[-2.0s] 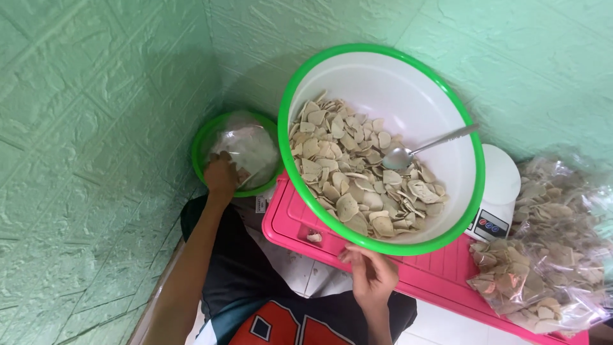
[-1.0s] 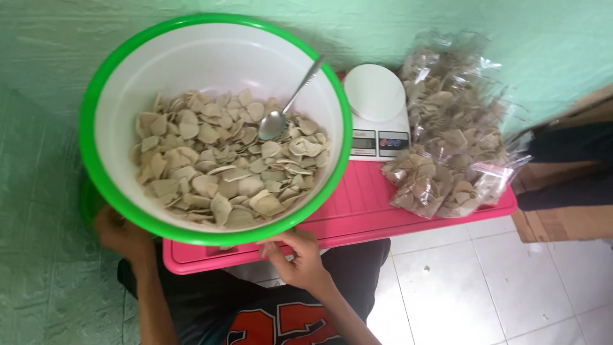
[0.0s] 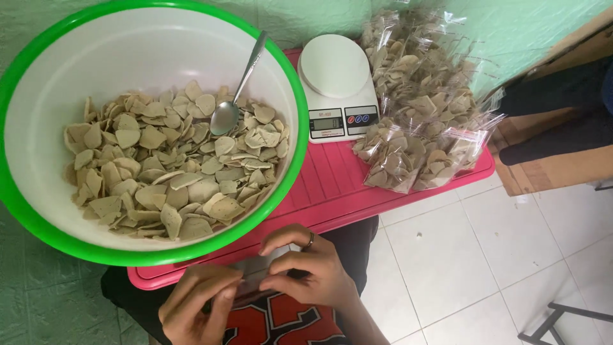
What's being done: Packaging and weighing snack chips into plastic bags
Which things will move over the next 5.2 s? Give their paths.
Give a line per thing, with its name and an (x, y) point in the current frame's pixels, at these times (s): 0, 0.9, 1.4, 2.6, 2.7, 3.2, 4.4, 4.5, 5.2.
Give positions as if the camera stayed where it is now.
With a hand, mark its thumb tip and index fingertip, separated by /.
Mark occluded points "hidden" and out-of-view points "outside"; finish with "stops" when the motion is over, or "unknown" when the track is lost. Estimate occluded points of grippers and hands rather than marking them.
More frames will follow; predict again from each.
clear plastic bag: (255, 271) (222, 290) (193, 239) (186, 225) (191, 225) (197, 227) (191, 168) (186, 147) (166, 131)
left hand: (231, 283)/(239, 275) (211, 284)/(202, 270) (151, 231)/(148, 219) (171, 197)/(160, 190) (165, 195)/(160, 197) (193, 205)/(176, 175) (231, 215)/(125, 88) (228, 200)/(130, 61) (156, 181)/(101, 91)
right hand: (259, 284)/(267, 277) (231, 266)/(237, 255) (236, 195)/(238, 183) (205, 173)/(197, 173) (206, 173)/(198, 171) (199, 193)/(190, 191) (184, 138)/(184, 139) (173, 116)/(169, 118) (160, 112)/(157, 93)

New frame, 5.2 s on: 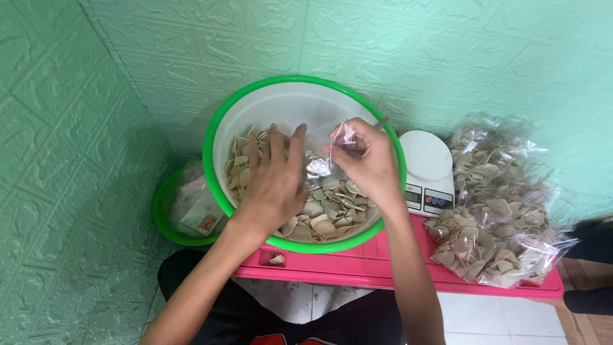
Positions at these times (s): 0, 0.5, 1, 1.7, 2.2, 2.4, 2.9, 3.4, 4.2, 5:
clear plastic bag: (323, 160) (320, 162) (326, 168) (331, 161) (321, 160) (318, 163) (324, 177) (332, 188) (301, 158) (302, 155)
metal spoon: (380, 124) (380, 124) (380, 124) (380, 124) (380, 124) (380, 124) (380, 124) (380, 124) (346, 152) (341, 142)
left hand: (299, 190)/(302, 126) (302, 185)/(308, 134) (314, 196)/(328, 126) (316, 174)/(318, 166) (306, 176)/(315, 163) (312, 180)/(323, 166) (321, 188)/(335, 161) (317, 221)/(338, 158) (296, 179)/(294, 150) (296, 180)/(293, 154)
right hand: (325, 147)/(329, 136) (325, 157)/(329, 150) (309, 167)/(318, 164) (331, 153)/(352, 131) (312, 164)/(333, 166) (315, 167)/(312, 167) (294, 201)/(309, 201) (298, 215)/(304, 217) (354, 138)/(351, 133) (343, 131)/(338, 133)

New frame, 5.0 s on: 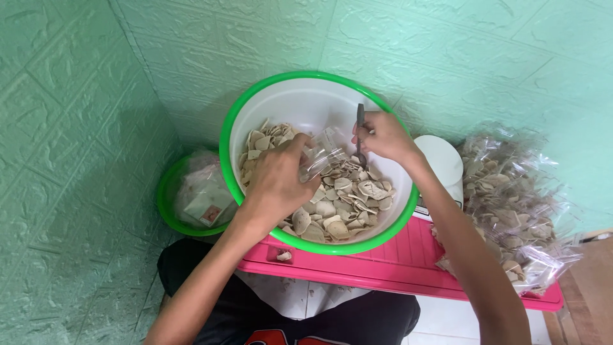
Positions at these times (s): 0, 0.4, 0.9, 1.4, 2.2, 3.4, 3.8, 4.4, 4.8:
clear plastic bag: (322, 153) (321, 154) (319, 152) (315, 151) (303, 144) (298, 138) (298, 141) (294, 141) (280, 128)
metal spoon: (359, 142) (357, 142) (355, 143) (361, 132) (336, 99) (344, 137) (349, 120) (324, 102) (351, 97)
left hand: (314, 178)/(312, 152) (316, 175)/(310, 150) (315, 173)/(305, 150) (312, 175)/(301, 149) (313, 163)/(299, 143) (307, 160)/(295, 127) (311, 165)/(296, 136) (312, 159)/(296, 144) (301, 146)/(295, 122)
right hand: (359, 131)/(353, 133) (357, 133)/(351, 136) (358, 133)/(353, 137) (370, 116)/(365, 118) (356, 77)/(351, 75) (348, 122)/(343, 130) (361, 103)/(354, 109) (347, 75)/(337, 79) (367, 79)/(357, 82)

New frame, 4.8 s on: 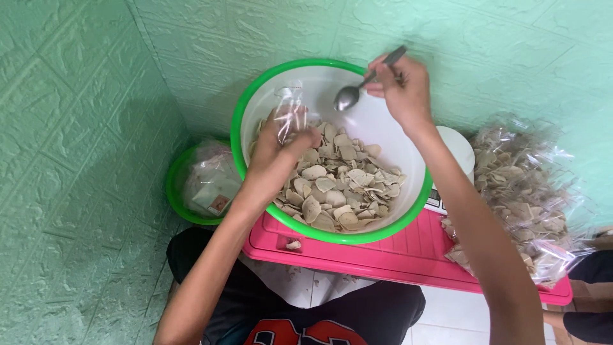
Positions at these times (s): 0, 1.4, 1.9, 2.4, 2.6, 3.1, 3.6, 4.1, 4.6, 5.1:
clear plastic bag: (291, 115) (301, 122) (299, 122) (301, 126) (304, 125) (305, 126) (296, 123) (312, 134) (304, 128) (304, 129)
metal spoon: (364, 83) (370, 82) (332, 71) (363, 88) (356, 110) (347, 128) (358, 107) (346, 81) (370, 87) (347, 130)
left hand: (313, 133)/(306, 109) (323, 148)/(298, 112) (321, 147)/(306, 115) (315, 160)/(301, 119) (315, 158)/(312, 119) (311, 156)/(305, 115) (314, 155)/(287, 113) (326, 166)/(323, 129) (323, 165)/(315, 124) (317, 162)/(319, 127)
right hand: (380, 65)/(369, 69) (386, 63)/(375, 66) (357, 43)/(345, 50) (380, 69)/(369, 74) (370, 91)/(359, 96) (349, 113)/(341, 124) (372, 87)/(363, 95) (373, 52)/(356, 63) (388, 68)/(376, 72) (353, 115)/(344, 121)

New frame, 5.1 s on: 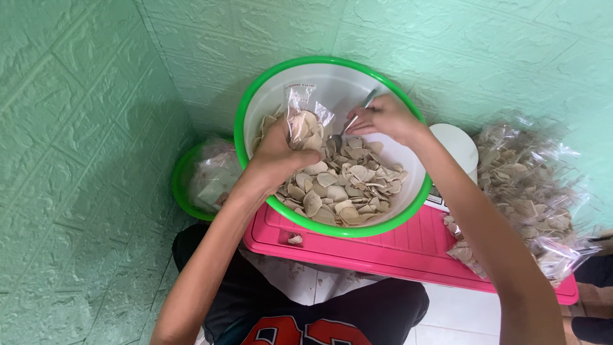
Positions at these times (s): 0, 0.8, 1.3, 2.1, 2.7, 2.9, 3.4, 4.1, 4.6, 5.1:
clear plastic bag: (305, 122) (299, 123) (313, 125) (302, 117) (314, 122) (318, 127) (320, 128) (344, 137) (416, 142) (487, 152)
metal spoon: (349, 126) (361, 103) (353, 79) (365, 40) (381, 94) (375, 118) (372, 129) (340, 129) stops
left hand: (318, 154)/(319, 121) (314, 152)/(297, 121) (323, 160)/(305, 114) (328, 152)/(311, 116) (327, 144)/(324, 129) (334, 155)/(333, 139) (330, 154)/(329, 133) (347, 165)/(338, 142) (400, 179)/(396, 131) (488, 196)/(498, 165)
right hand: (355, 111)/(346, 117) (375, 86)/(365, 92) (372, 59)/(359, 65) (404, 15)/(387, 21) (401, 71)/(390, 79) (386, 101)/(380, 103) (395, 110)/(415, 93) (341, 161)/(338, 138) (413, 152)/(419, 140) (487, 159)/(481, 161)

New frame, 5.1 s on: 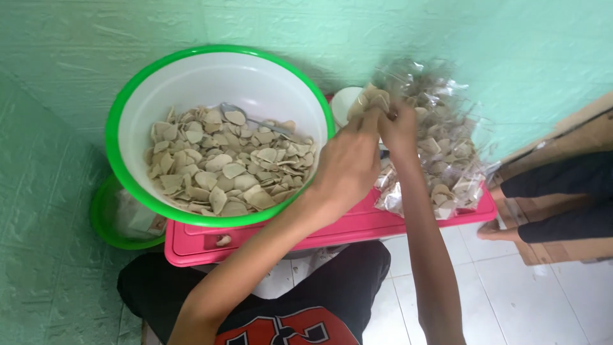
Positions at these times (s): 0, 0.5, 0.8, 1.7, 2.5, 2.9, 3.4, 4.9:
clear plastic bag: (374, 103) (374, 108) (369, 109) (367, 111) (366, 110) (365, 109) (361, 106) (366, 105)
left hand: (373, 144)/(375, 112) (374, 108)/(369, 95) (351, 111)/(351, 96) (339, 120)/(337, 98) (333, 117)/(337, 97) (331, 112)/(340, 97) (326, 121)/(336, 105) (334, 109)/(337, 89)
right hand: (384, 109)/(380, 113) (369, 104)/(382, 97) (373, 100)/(391, 94) (377, 94)/(396, 86) (374, 94)/(391, 88) (370, 98)/(388, 98) (373, 85)/(383, 107) (378, 102)/(383, 99)

